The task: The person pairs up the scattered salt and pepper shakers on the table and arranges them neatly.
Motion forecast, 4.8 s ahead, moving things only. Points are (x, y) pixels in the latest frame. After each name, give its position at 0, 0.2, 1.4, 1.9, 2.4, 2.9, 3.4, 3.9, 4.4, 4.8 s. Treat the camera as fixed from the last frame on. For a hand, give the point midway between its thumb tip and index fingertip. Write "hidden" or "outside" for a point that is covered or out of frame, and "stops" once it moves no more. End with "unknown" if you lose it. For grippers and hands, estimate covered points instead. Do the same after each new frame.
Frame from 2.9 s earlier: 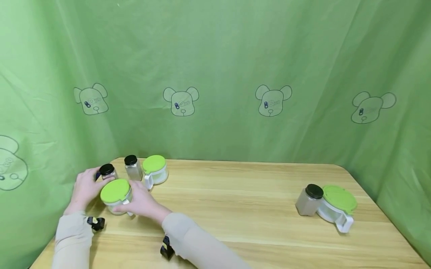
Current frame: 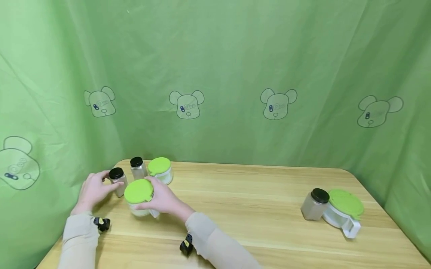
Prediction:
glass shaker with black lid: (119, 182) (120, 181) (124, 182) (127, 185) (133, 187) (141, 188) (148, 190) (154, 190) (162, 186) (172, 183)
seasoning pot with green lid: (141, 197) (143, 197) (165, 195) (173, 193) (180, 191) (187, 191) (193, 191) (202, 189) (209, 188) (215, 188)
left hand: (129, 178) (129, 175) (134, 177) (136, 180) (142, 182) (151, 183) (159, 186) (165, 186) (173, 183) (182, 178)
right hand: (151, 191) (155, 190) (174, 188) (183, 186) (190, 185) (197, 185) (203, 185) (213, 182) (220, 181) (225, 181)

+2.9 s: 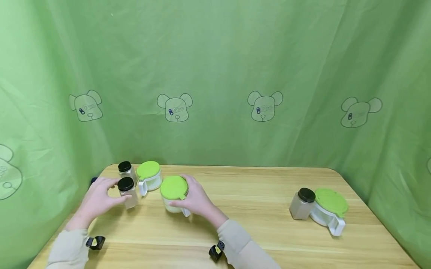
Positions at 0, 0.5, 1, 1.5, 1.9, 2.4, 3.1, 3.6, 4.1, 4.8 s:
glass shaker with black lid: (128, 192) (135, 194) (141, 194) (150, 190) (160, 187) (168, 185) (177, 185) (187, 185) (195, 187) (207, 186)
seasoning pot with green lid: (175, 194) (182, 194) (191, 191) (198, 190) (203, 190) (211, 189) (220, 189) (227, 190) (235, 191) (246, 192)
left hand: (139, 187) (147, 189) (153, 190) (161, 186) (170, 181) (179, 181) (189, 181) (198, 181) (207, 182) (218, 181)
right hand: (186, 187) (192, 187) (202, 185) (209, 183) (214, 183) (221, 183) (230, 183) (237, 184) (246, 184) (258, 186)

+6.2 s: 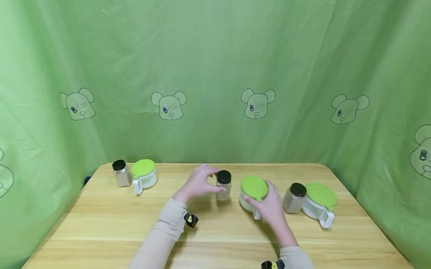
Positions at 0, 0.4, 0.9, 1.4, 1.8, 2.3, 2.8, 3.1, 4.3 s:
glass shaker with black lid: (224, 185) (229, 188) (231, 193) stops
left hand: (233, 179) (239, 181) (241, 185) (243, 187) (243, 188) (244, 188) (245, 190) (245, 190) (241, 183)

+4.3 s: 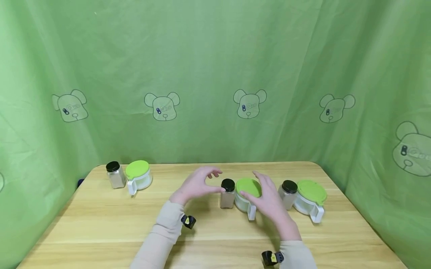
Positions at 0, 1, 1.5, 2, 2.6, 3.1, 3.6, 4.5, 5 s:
left hand: (234, 181) (210, 183) (197, 185) (189, 187) (173, 178) (160, 172) (145, 167) (128, 165) (123, 166)
right hand: (258, 180) (238, 179) (226, 185) (218, 191) (201, 194) (186, 192) (175, 191) (160, 188) (156, 183)

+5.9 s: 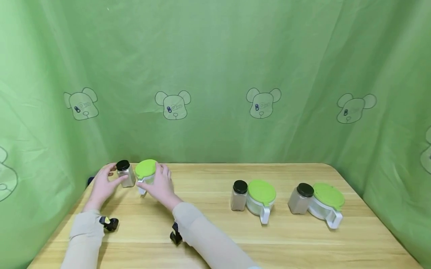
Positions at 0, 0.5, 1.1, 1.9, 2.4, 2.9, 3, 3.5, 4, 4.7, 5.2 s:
seasoning pot with green lid: (147, 173) (147, 173) (147, 173) (145, 175) (146, 176) (147, 175) (147, 175) (148, 176) (149, 177) (153, 177) (157, 177)
right hand: (159, 171) (157, 166) (158, 167) (158, 169) (158, 169) (160, 169) (160, 169) (160, 170) (161, 171) (164, 171) (169, 172)

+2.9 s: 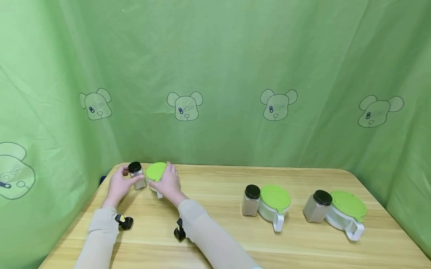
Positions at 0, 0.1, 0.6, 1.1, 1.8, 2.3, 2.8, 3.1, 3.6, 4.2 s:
glass shaker with black lid: (137, 176) (137, 176) (137, 175) (137, 176) (137, 176) (139, 174) (144, 175) (147, 175) (153, 176) (159, 178)
seasoning pot with green lid: (158, 177) (158, 177) (158, 178) (160, 179) (164, 179) (168, 179) (172, 179) (175, 179) (180, 181) (186, 183)
left hand: (149, 170) (149, 171) (149, 171) (149, 172) (151, 171) (153, 171) (156, 170) (160, 170) (165, 172) (171, 173)
right hand: (170, 170) (170, 170) (171, 171) (172, 172) (175, 173) (179, 174) (184, 173) (187, 173) (191, 174) (197, 177)

